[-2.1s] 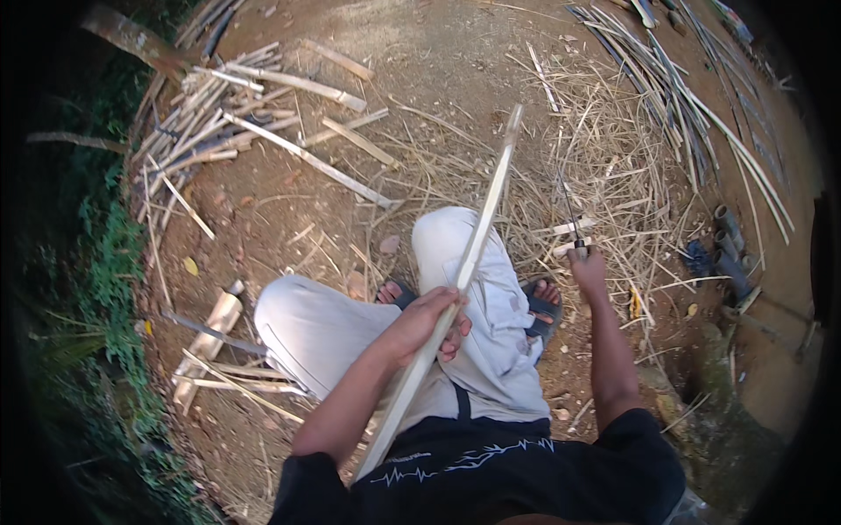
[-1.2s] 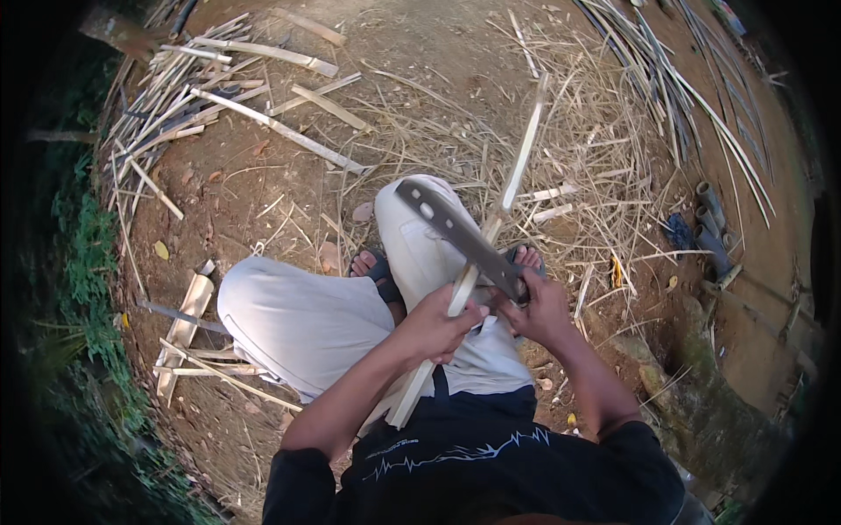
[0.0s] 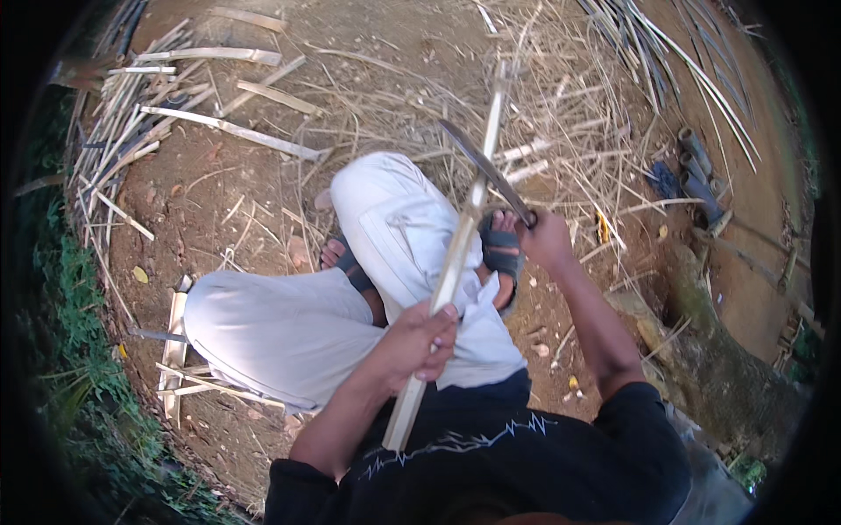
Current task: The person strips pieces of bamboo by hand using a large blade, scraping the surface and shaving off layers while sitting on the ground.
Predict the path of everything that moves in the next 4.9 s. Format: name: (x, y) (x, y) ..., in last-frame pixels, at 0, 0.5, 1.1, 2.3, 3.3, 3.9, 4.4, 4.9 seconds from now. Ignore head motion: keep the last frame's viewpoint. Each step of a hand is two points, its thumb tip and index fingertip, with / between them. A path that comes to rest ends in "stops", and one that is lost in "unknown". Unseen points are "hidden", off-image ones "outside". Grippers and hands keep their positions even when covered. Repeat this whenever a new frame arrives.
long split bamboo strip: (465, 230) (451, 241) (462, 240) (438, 250) (449, 214) outside outside (476, 54)
machete with perforated blade: (497, 180) (431, 281) (479, 207) (437, 245) (437, 212) (554, 31) (440, 107) (502, 54)
left hand: (451, 302)/(449, 317) (434, 333)/(433, 351) (450, 325)/(445, 344) (410, 348)/(410, 361) (390, 372)/(388, 393) (342, 149)/(319, 156) (415, 152)/(405, 153) (429, 190)/(418, 194)
right hand: (517, 232)/(521, 223) (493, 278)/(502, 263) (509, 260)/(515, 246) (500, 228)/(501, 220) (483, 235)/(490, 226) (575, 118)/(582, 119) (532, 111)/(545, 92) (546, 122)/(558, 104)

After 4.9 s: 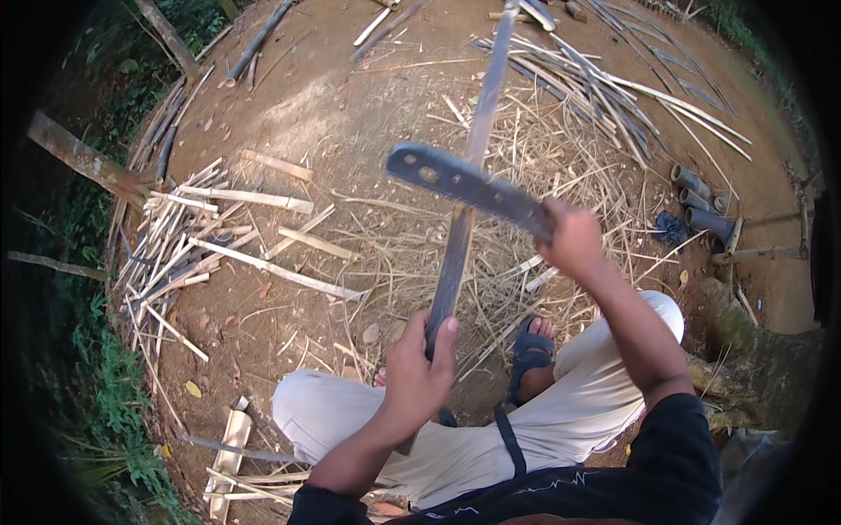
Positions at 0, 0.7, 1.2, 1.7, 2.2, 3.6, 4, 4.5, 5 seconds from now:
long split bamboo strip: (465, 213) (429, 232) (411, 259) (440, 294) (459, 301) (441, 314) (449, 314) (437, 317) (459, 336)
machete with perforated blade: (489, 194) (487, 147) (476, 116) (520, 119) (510, 160) (451, 217) (492, 156) (504, 138) (478, 221)
left hand: (451, 324)/(445, 327) (409, 441)/(405, 441) (401, 484)/(400, 490) (413, 491)/(407, 496) (432, 483)/(423, 485) (431, 352)/(448, 376) (431, 374)/(446, 398) (438, 367)/(448, 373) (456, 377)/(448, 384)
right hand: (535, 240)/(541, 222) (526, 186)/(531, 174) (513, 145)/(518, 146) (516, 144)/(524, 159) (483, 184)/(491, 188) (510, 228)/(515, 224) (528, 194)/(533, 188) (534, 193)/(544, 192) (529, 249)/(531, 236)

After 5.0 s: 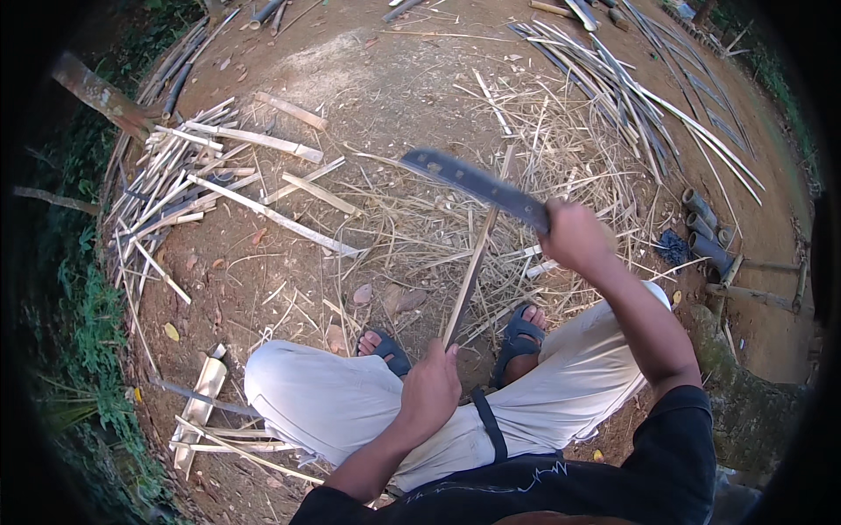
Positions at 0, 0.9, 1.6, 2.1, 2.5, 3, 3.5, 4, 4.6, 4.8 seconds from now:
long split bamboo strip: (460, 308) (454, 307) (451, 320) (467, 317) (449, 322) (445, 321) (463, 297) (323, 262) (290, 159) (273, 171)
machete with perforated blade: (497, 194) (536, 156) (495, 206) (524, 165) (462, 279) (477, 262) (521, 237) (429, 290) (471, 292) (471, 292)
left hand: (450, 351)/(440, 358) (450, 356)/(441, 359) (449, 359)/(435, 362) (456, 370)/(444, 374) (451, 349)/(445, 365) (446, 347)/(445, 374) (439, 340)/(458, 368) (286, 145)/(325, 177) (188, 41)/(218, 44) (194, 88)/(215, 82)
right hand: (543, 233)/(548, 220) (565, 195)/(577, 197) (536, 243)/(540, 231) (552, 204)/(559, 204) (521, 287)/(522, 270) (529, 253)/(535, 239) (511, 246)/(523, 250) (433, 309)/(435, 304) (429, 339)/(425, 308) (428, 336)/(425, 303)

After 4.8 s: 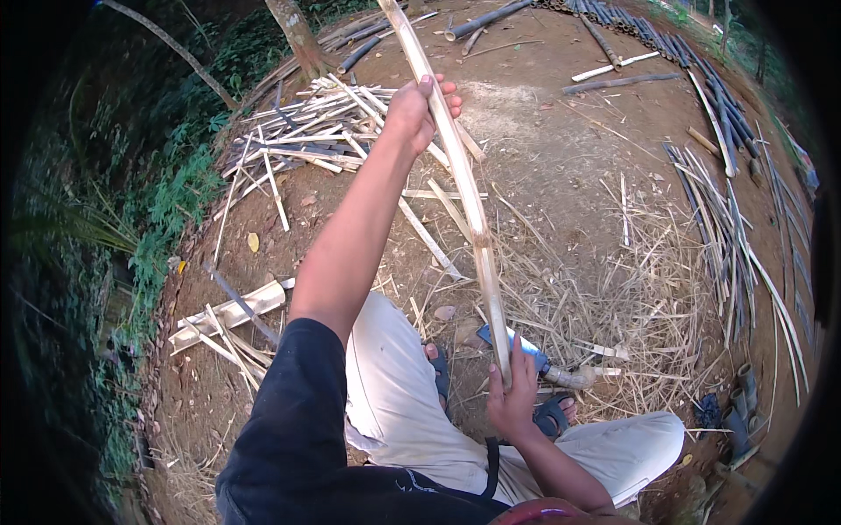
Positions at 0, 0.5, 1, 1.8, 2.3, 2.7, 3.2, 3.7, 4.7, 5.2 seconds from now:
long split bamboo strip: (463, 177) (484, 185) (564, 292) (509, 235) (433, 187) (415, 179) (398, 126) (499, 289) (463, 341) (469, 339)
machete with perforated blade: (532, 360) (532, 360) (532, 360) (532, 360) (531, 361) (525, 347) (580, 345) (523, 369) (462, 346) (494, 337)
left hand: (426, 75)/(442, 82) (458, 121)/(478, 146) (477, 371)/(480, 371) (289, 136)/(359, 163) (263, 138)/(329, 134) (282, 127)/(341, 131) (147, 51)/(241, 8) (84, 293)/(212, 222) (158, 448)/(205, 422) (151, 479)/(217, 455)
right hand: (496, 366)/(511, 340) (489, 359)/(482, 360) (527, 325)/(510, 325) (516, 328)/(513, 329) (545, 377)/(553, 366) (531, 367)/(552, 360) (564, 376)/(568, 387) (508, 375)/(540, 330) (489, 418)/(503, 371) (519, 401)/(530, 356)

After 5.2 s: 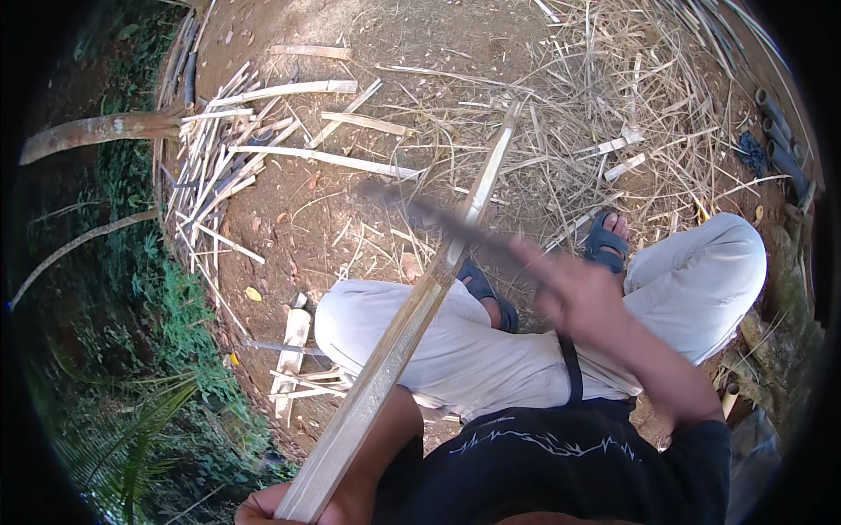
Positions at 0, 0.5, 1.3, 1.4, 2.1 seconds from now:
long split bamboo strip: (427, 295) (426, 275) (444, 240) (441, 255) (445, 257)
machete with perforated blade: (473, 236) (446, 267) (512, 156) (463, 200) (487, 163)
right hand: (547, 292)/(524, 241) (547, 258)/(515, 212) (553, 197)/(537, 158) (529, 222)/(499, 185) (544, 165)/(523, 143)

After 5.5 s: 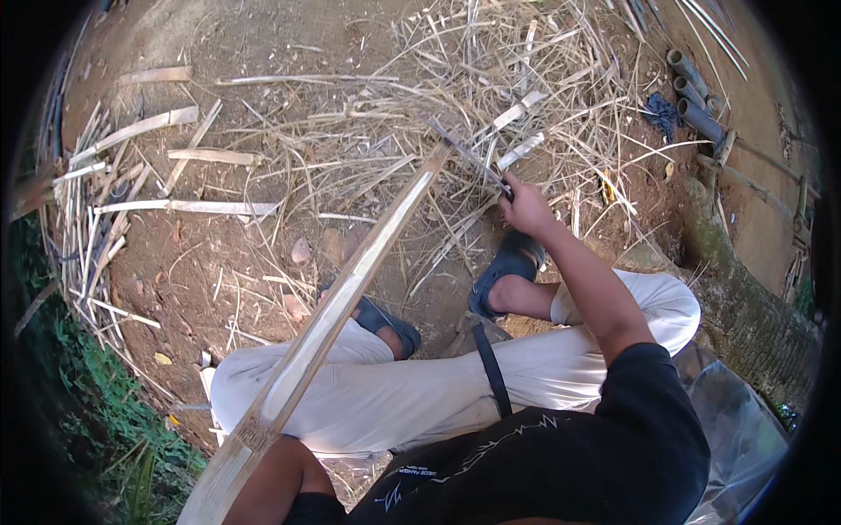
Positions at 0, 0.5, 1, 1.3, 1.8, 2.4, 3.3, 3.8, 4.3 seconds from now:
long split bamboo strip: hidden hidden hidden (218, 106) (290, 316) (405, 316) (415, 319) (418, 311) (417, 319)
machete with perforated blade: (481, 167) (483, 150) (505, 214) (505, 214) (505, 214) (486, 170) (443, 236) (454, 184) (456, 204)
right hand: (507, 196)/(509, 181) (503, 181)/(509, 178) (391, 315)/(384, 322) (381, 301)/(377, 320) (409, 224)/(401, 217) (503, 208)/(514, 187) (497, 250)/(500, 230) (501, 207)/(505, 196) (508, 197)/(507, 187)

